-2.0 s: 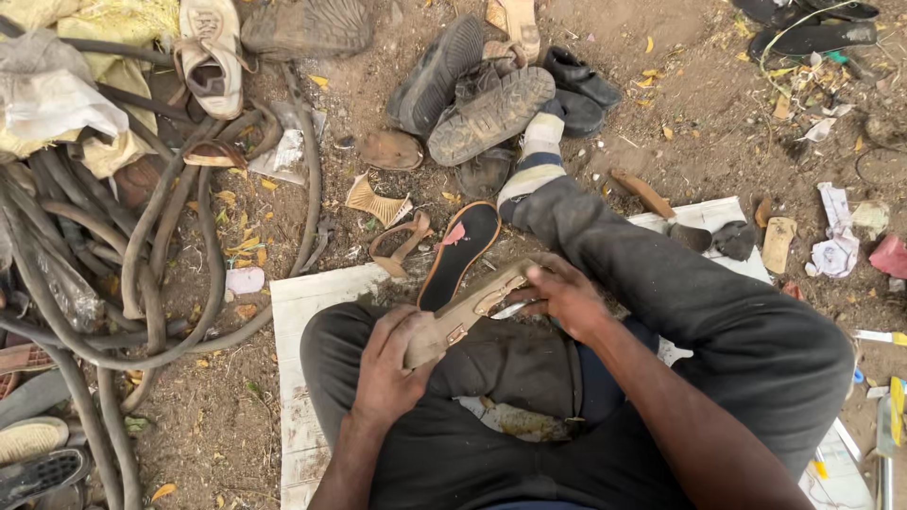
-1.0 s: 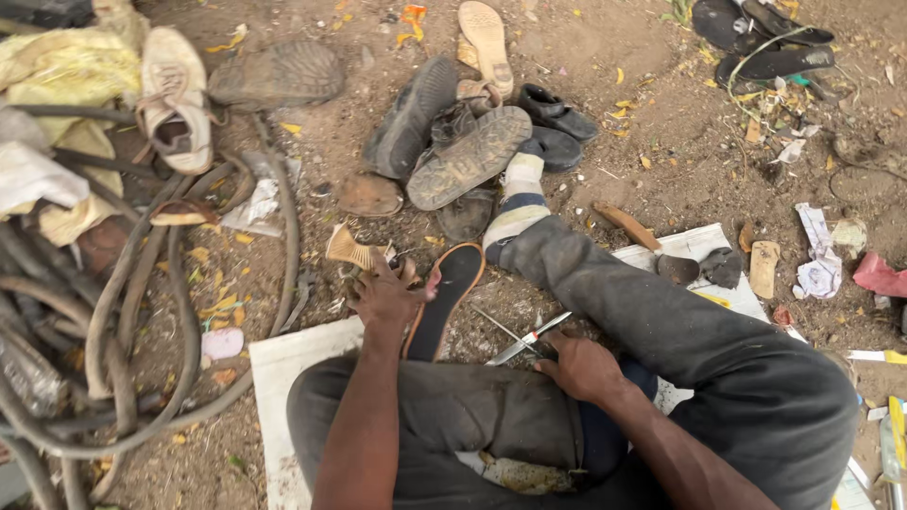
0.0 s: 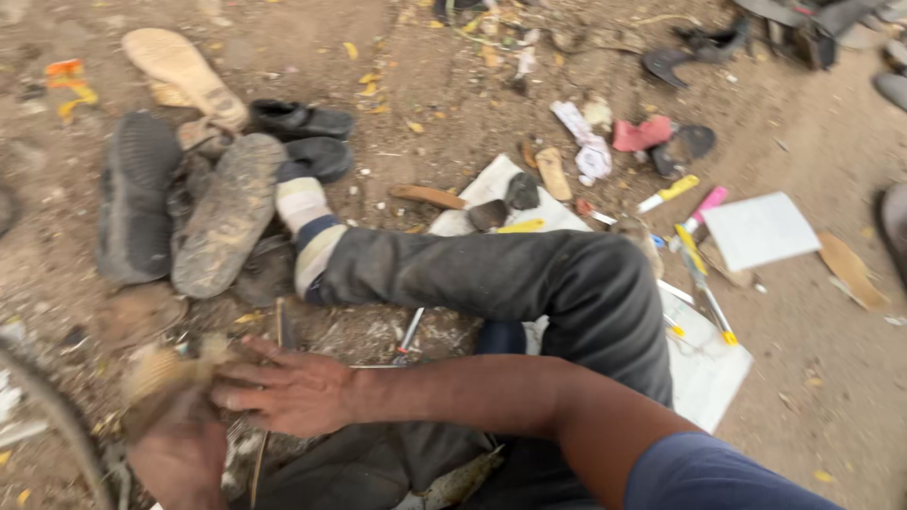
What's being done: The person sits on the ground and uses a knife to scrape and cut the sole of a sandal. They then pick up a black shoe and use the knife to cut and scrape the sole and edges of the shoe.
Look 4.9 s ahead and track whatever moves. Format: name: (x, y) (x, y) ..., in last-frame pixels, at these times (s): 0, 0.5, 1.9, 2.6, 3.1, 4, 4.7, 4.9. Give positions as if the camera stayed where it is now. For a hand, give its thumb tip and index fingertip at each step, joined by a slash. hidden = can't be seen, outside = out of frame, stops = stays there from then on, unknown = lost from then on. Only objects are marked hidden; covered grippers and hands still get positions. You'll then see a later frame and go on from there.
tan looped sandal strap: (198, 366) (545, 66) hidden hidden hidden hidden hidden hidden
woven beige sandal strap: (159, 380) (524, 63) hidden hidden hidden hidden hidden hidden
dusty black lace-up shoe: (227, 215) (227, 215) (172, 335) (253, 364) (238, 366) (261, 348) (278, 349) (272, 353)
knife with orange-tipped handle: (410, 334) (410, 334) (410, 334) (410, 334) (384, 354) (397, 372) (367, 343) (363, 334)
green-handled screwdriver: (366, 366) (366, 366) (366, 366) (366, 366) (367, 319) hidden hidden hidden
left hand: (196, 403)/(201, 393) (169, 380)/(162, 372) (232, 312)/(160, 301) (273, 403)/(237, 418) (308, 397)/(244, 377) (325, 411)/(274, 375) (325, 396)/(281, 381) (308, 393)/(283, 387)
right hand: (273, 410)/(238, 406) (500, 122)/(498, 99) (467, 297)/(463, 282) (405, 358)/(400, 349) (396, 347)/(383, 338) (385, 377)/(373, 365) (368, 336)/(358, 344) (362, 339)/(354, 339)

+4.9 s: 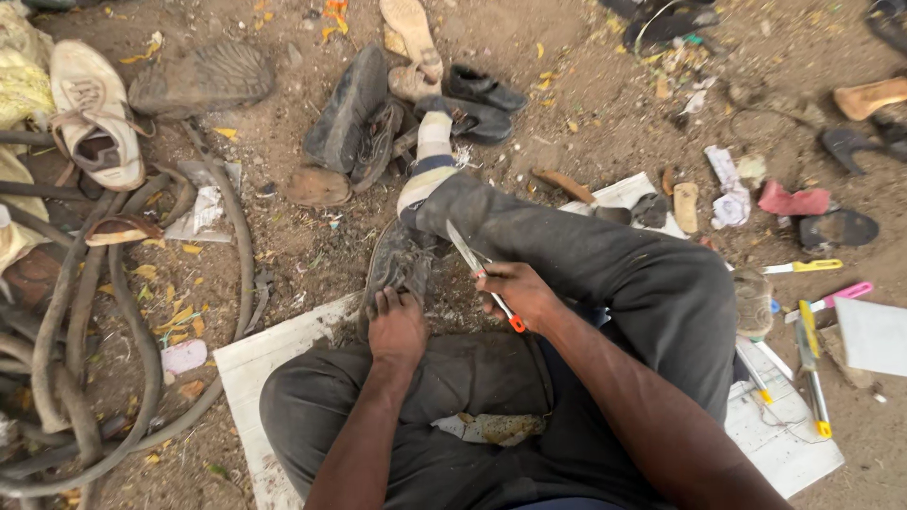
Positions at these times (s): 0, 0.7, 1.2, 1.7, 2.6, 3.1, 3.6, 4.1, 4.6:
dusty black lace-up shoe: (400, 269) (398, 270) (395, 265) (398, 265) (402, 261) (404, 264) (415, 271) (431, 260) (443, 265)
knife with orange-tipped handle: (483, 275) (450, 287) (440, 271) (432, 289) (425, 292) (428, 300) (446, 331) (461, 333) (483, 346)
left hand: (417, 306)/(401, 293) (417, 306)/(411, 291) (424, 310)/(414, 291) (403, 297)/(397, 293) (402, 296)/(396, 292) (403, 300)/(400, 297) (418, 308)/(417, 304) (438, 308)/(439, 303) (437, 307)/(444, 307)
right hand: (481, 279)/(472, 278) (463, 301)/(458, 282) (451, 293)/(446, 278) (447, 306)/(449, 291) (448, 322)/(442, 291) (432, 312)/(437, 308) (449, 341)/(453, 343) (468, 346)/(470, 345) (484, 363)/(486, 356)

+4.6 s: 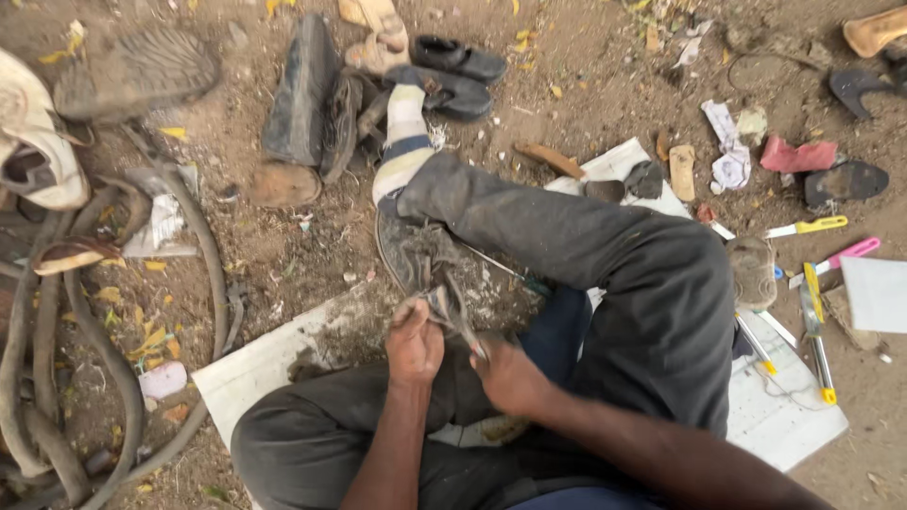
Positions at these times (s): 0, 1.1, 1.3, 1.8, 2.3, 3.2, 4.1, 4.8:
dusty black lace-up shoe: (419, 261) (437, 267) (433, 267) (437, 274) (416, 283) (349, 298) (342, 292) (353, 284)
knife with orange-tipped handle: (472, 340) (475, 348) (470, 362) (470, 365) (498, 353) (432, 265) (436, 310) (445, 294)
left hand: (417, 307)/(425, 306) (404, 297)/(420, 297) (403, 304)/(414, 303) (449, 352)/(469, 305) (461, 342)/(461, 336) (411, 246)/(404, 247) (379, 251)/(381, 247) (413, 256)/(396, 246)
right hand: (473, 360)/(476, 352) (465, 371)/(471, 361) (463, 372)/(467, 373) (462, 373)/(464, 385) (491, 362)/(501, 364) (426, 278)/(431, 278) (431, 311)/(433, 306) (447, 307)/(452, 303)

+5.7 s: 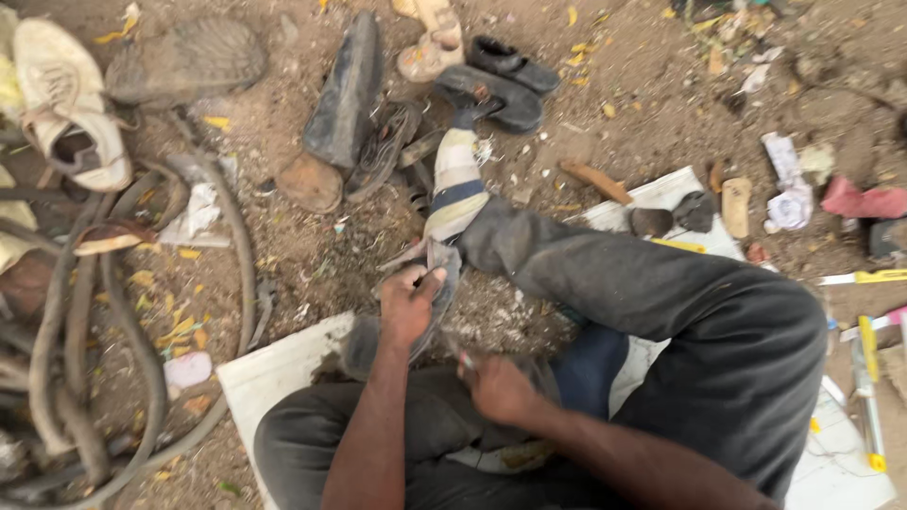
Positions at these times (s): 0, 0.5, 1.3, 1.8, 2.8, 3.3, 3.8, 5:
dusty black lace-up shoe: (404, 309) (420, 289) (429, 291) (441, 308) (448, 299) (445, 298) (432, 312) (442, 323)
knife with orange-tipped handle: (462, 356) (452, 374) (477, 344) (479, 372) (486, 384) (488, 383) (513, 366) (441, 301)
left hand: (437, 271)/(427, 288) (437, 291)/(406, 264) (446, 283)/(413, 267) (413, 276)/(418, 280) (393, 278)/(399, 272) (387, 280)/(391, 277) (377, 304)/(383, 312) (413, 282)/(399, 278)
right hand: (463, 367)/(466, 357) (458, 395)/(464, 391) (477, 359)/(477, 356) (482, 387)/(487, 390) (486, 405)/(491, 413) (477, 394)/(482, 390) (506, 393)/(510, 386) (448, 314)/(448, 305)

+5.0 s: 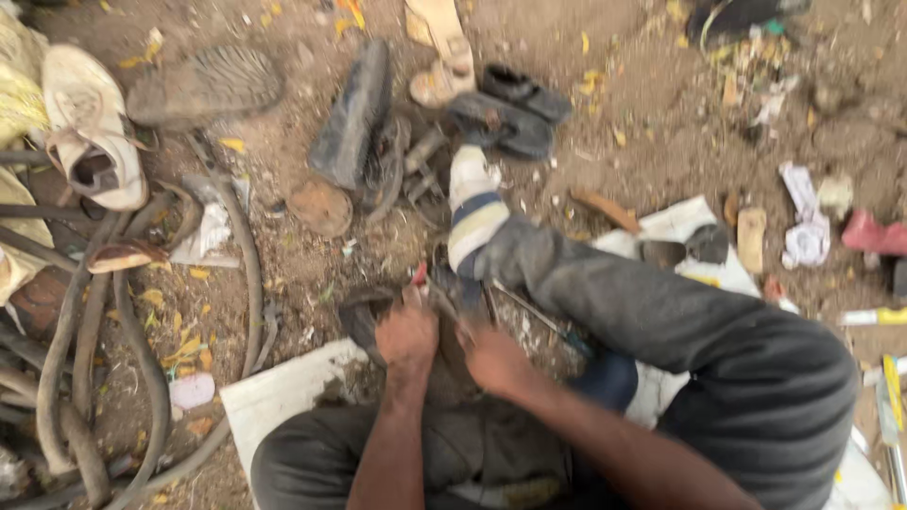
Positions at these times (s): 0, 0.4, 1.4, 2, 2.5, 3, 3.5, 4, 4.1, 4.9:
dusty black lace-up shoe: (451, 333) (452, 323) (476, 330) (476, 330) (476, 330) (469, 331) (285, 437) hidden hidden hidden
knife with orange-tipped handle: (451, 312) (455, 380) (510, 377) (500, 328) (477, 330) (509, 315) (520, 289) (478, 302) (492, 298) (478, 318)
dark brown strapped sandal: (425, 170) (425, 170) (425, 170) (425, 170) (425, 170) (425, 170) (425, 170) (407, 128) (410, 130) hidden
left hand: (423, 291)/(409, 286) (390, 304)/(370, 288) (305, 400)/(311, 400) (472, 268)/(460, 224) (404, 216)/(375, 193) (463, 282)/(430, 281) (286, 415)/(285, 409) (416, 183)/(403, 163) (411, 159)/(401, 143) (355, 179)/(334, 181)
right hand: (458, 325)/(458, 316) (453, 363)/(446, 351) (530, 399)/(509, 367) (498, 333)/(500, 323) (490, 357)/(490, 343) (513, 336)/(514, 321) (523, 318)/(515, 306) (484, 322)/(485, 318) (495, 314)/(493, 308) (489, 340)/(484, 332)

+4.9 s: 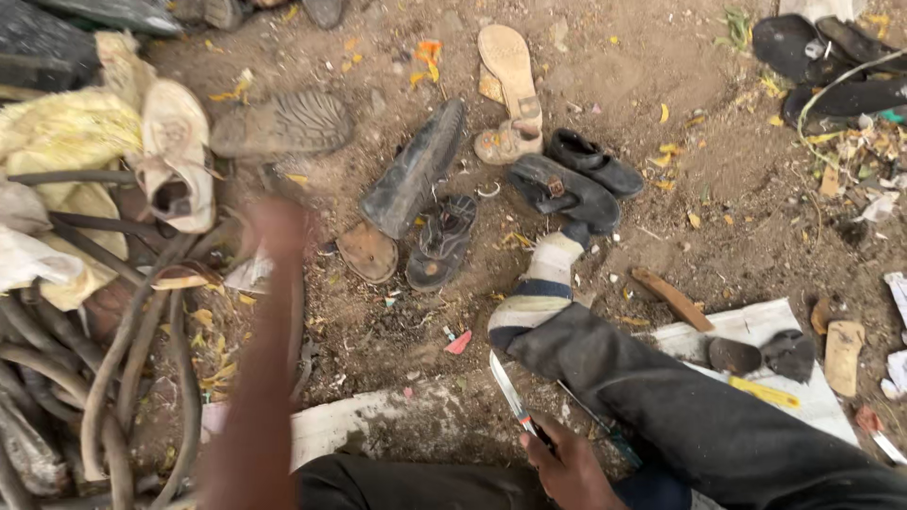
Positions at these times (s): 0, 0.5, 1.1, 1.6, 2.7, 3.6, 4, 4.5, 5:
knife with orange-tipped handle: (519, 409) (529, 399) (541, 403) (549, 423) (524, 383) (508, 369) (507, 413) (486, 426) (538, 508)
small black stitched sandal: (441, 242) (449, 274) (460, 338) (481, 366) (477, 360) (484, 351) (484, 360) (475, 358) (519, 383)
left hand: (413, 246)/(392, 244) (438, 307)/(433, 289) (451, 371)/(434, 332) (488, 378)/(463, 367) (489, 374)/(460, 370) (478, 365)/(457, 372) (473, 369)/(458, 363) (471, 372)/(455, 357) (542, 425)/(507, 390)
right hand: (529, 437)/(523, 424) (533, 430)/(526, 413) (543, 431)/(540, 408) (549, 446)/(551, 422) (536, 398)/(533, 402) (515, 395)/(515, 394) (502, 412)/(502, 401) (494, 452)/(496, 442) outside

